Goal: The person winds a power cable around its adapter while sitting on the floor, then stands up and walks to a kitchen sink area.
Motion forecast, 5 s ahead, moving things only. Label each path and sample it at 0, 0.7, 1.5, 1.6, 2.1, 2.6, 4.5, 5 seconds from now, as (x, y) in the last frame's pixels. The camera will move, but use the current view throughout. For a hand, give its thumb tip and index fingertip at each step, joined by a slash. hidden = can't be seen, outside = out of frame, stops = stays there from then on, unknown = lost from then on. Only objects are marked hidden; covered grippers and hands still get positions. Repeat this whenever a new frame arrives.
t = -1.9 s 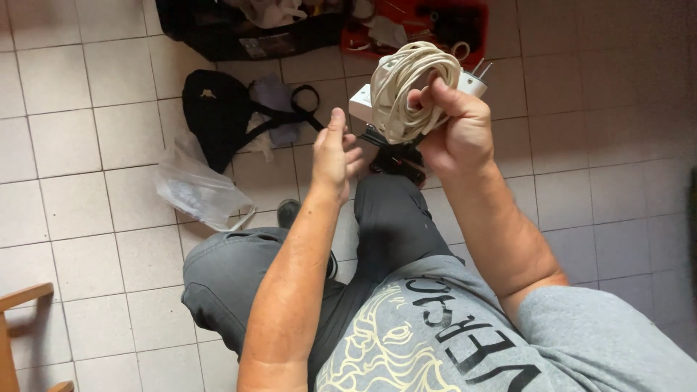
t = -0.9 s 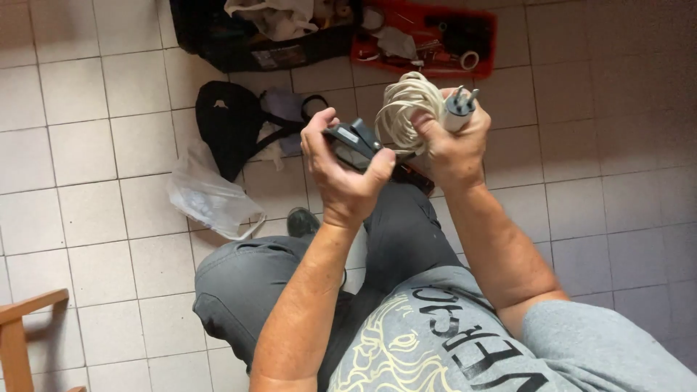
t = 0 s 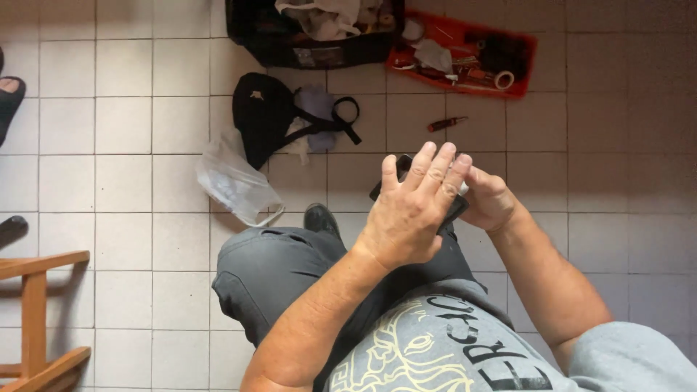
coiled white power cable with adapter: (441, 191) (397, 195) outside outside outside (262, 0) outside outside
left hand: (430, 231)/(465, 158) (398, 258)/(392, 178) (296, 138)/(293, 129) (282, 136)/(283, 131) (276, 141)/(275, 136) (276, 140)/(273, 135) unknown
right hand: (466, 172)/(435, 176) (398, 188)/(389, 187) outside outside outside (245, 0)/outside unknown

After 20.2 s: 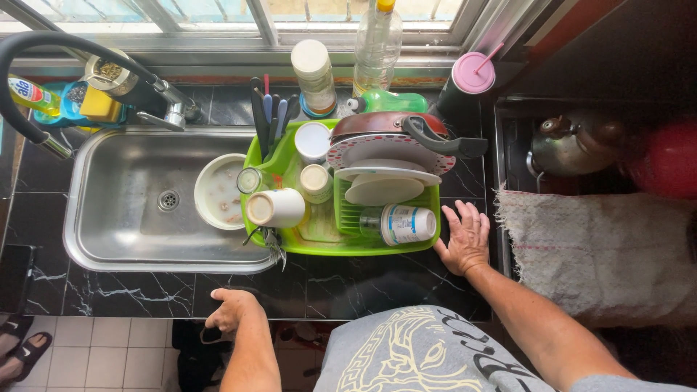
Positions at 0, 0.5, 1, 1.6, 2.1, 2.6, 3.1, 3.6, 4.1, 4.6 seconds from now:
left hand: (213, 296)/(221, 317) (212, 296)/(220, 316) (213, 295)/(218, 316) (213, 290)/(212, 318) (216, 291)/(214, 319) (217, 290)/(203, 323) (246, 284)/(209, 307) (276, 274)/(238, 277) (279, 275)/(244, 276) (281, 275)/(244, 276)
right hand: (433, 238)/(446, 207) (432, 238)/(446, 207) (433, 238)/(446, 207) (431, 234)/(444, 205) (433, 235)/(445, 205) (434, 234)/(446, 205) (415, 248)/(422, 226) (368, 285)/(388, 251) stops

